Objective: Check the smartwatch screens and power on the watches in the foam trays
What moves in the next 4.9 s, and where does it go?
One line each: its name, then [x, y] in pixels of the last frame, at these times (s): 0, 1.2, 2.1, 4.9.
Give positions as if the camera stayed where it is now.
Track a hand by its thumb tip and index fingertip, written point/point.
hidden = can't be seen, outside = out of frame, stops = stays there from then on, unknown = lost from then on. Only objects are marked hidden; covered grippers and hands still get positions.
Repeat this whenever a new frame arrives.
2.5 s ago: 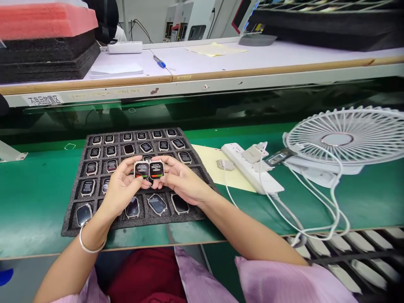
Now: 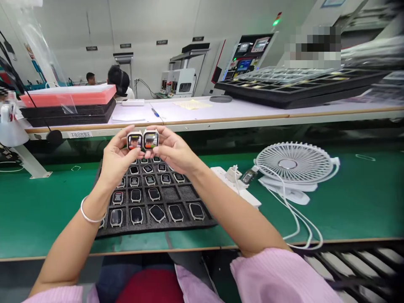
silver square smartwatch: [134, 141] [143, 186] [143, 188] [170, 196]
silver square smartwatch: [150, 140] [155, 187] [155, 191] [195, 193]
left hand: [147, 148]/[134, 127] [146, 187]/[143, 178] [142, 183]/[141, 180] [108, 225]/[98, 218]
right hand: [151, 151]/[147, 131] [154, 188]/[152, 178] [154, 191]/[151, 179] unknown

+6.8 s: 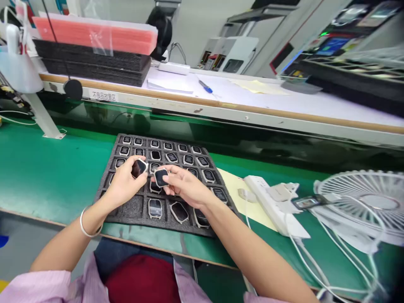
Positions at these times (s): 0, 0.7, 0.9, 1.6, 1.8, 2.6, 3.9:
silver square smartwatch: [139, 167] [157, 169] stops
silver square smartwatch: [162, 178] [175, 175] stops
left hand: [145, 173]/[145, 160] [165, 172]/[163, 159] [166, 174]/[164, 161] stops
right hand: [160, 179]/[158, 172] [181, 178]/[168, 168] [183, 176]/[169, 167] stops

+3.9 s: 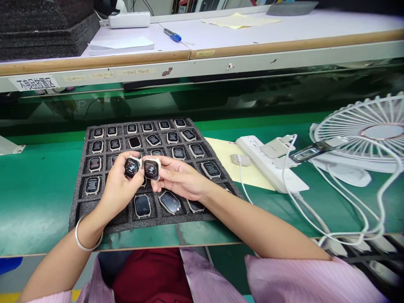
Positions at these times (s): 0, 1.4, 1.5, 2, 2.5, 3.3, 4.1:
silver square smartwatch: [131, 167] [139, 165] stops
silver square smartwatch: [151, 169] [158, 161] [158, 162] stops
right hand: [159, 173]/[144, 160] [156, 167]/[152, 153] stops

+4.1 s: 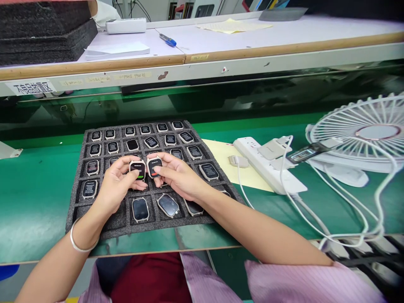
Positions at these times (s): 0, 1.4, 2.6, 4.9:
silver square smartwatch: [138, 171] [85, 185] [132, 169] [100, 164]
left hand: [143, 172]/[137, 161] [110, 204]/[98, 145] [131, 159]/[130, 158] [101, 161]/[106, 148]

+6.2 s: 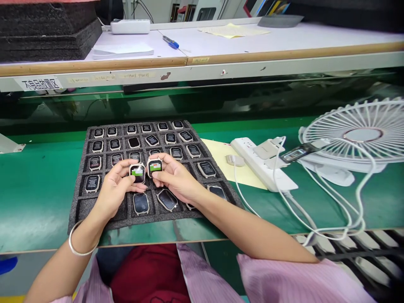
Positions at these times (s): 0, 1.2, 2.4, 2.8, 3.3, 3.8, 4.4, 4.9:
silver square smartwatch: [137, 173] [86, 28] [129, 140] [135, 159] [139, 160] [135, 163] stops
silver square smartwatch: [155, 168] [138, 31] [152, 138] [154, 157] [157, 157] [153, 161] stops
left hand: [139, 176]/[135, 163] [113, 66]/outside [143, 149]/[131, 120] [146, 162]/[137, 144] [148, 163]/[139, 147] [140, 164]/[134, 149] [134, 159]/[134, 150] [143, 171]/[133, 152]
right hand: [151, 176]/[150, 160] outside [154, 151]/[147, 123] [153, 163]/[148, 144] [155, 164]/[152, 147] [154, 168]/[149, 152] [157, 167]/[152, 146] [156, 170]/[149, 144]

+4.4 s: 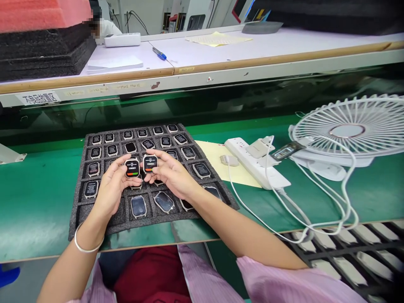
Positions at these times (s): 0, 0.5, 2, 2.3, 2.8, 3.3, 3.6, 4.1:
silver square smartwatch: [132, 167] [130, 167] [85, 222] [88, 217] stops
silver square smartwatch: [150, 164] [148, 164] [112, 217] [114, 214] [114, 214] [114, 214] [114, 214] hidden
silver square smartwatch: [138, 206] [138, 206] hidden hidden [141, 208] [136, 188] [130, 163] [131, 171]
silver square smartwatch: [163, 202] [163, 202] [163, 202] [163, 202] [160, 204] [154, 182] [143, 162] [146, 170]
left hand: [129, 164]/[130, 156] [139, 175]/[129, 158] [85, 227]/[87, 208] [90, 226]/[88, 200] [141, 208]/[136, 202] [140, 190]/[135, 181] [140, 164]/[131, 148] [139, 173]/[135, 155]
right hand: [151, 171]/[146, 152] [151, 175]/[144, 150] [112, 225]/[109, 206] [118, 217]/[113, 191] [157, 201]/[164, 199] [150, 182]/[149, 179] [145, 167]/[140, 153] [147, 176]/[144, 160]

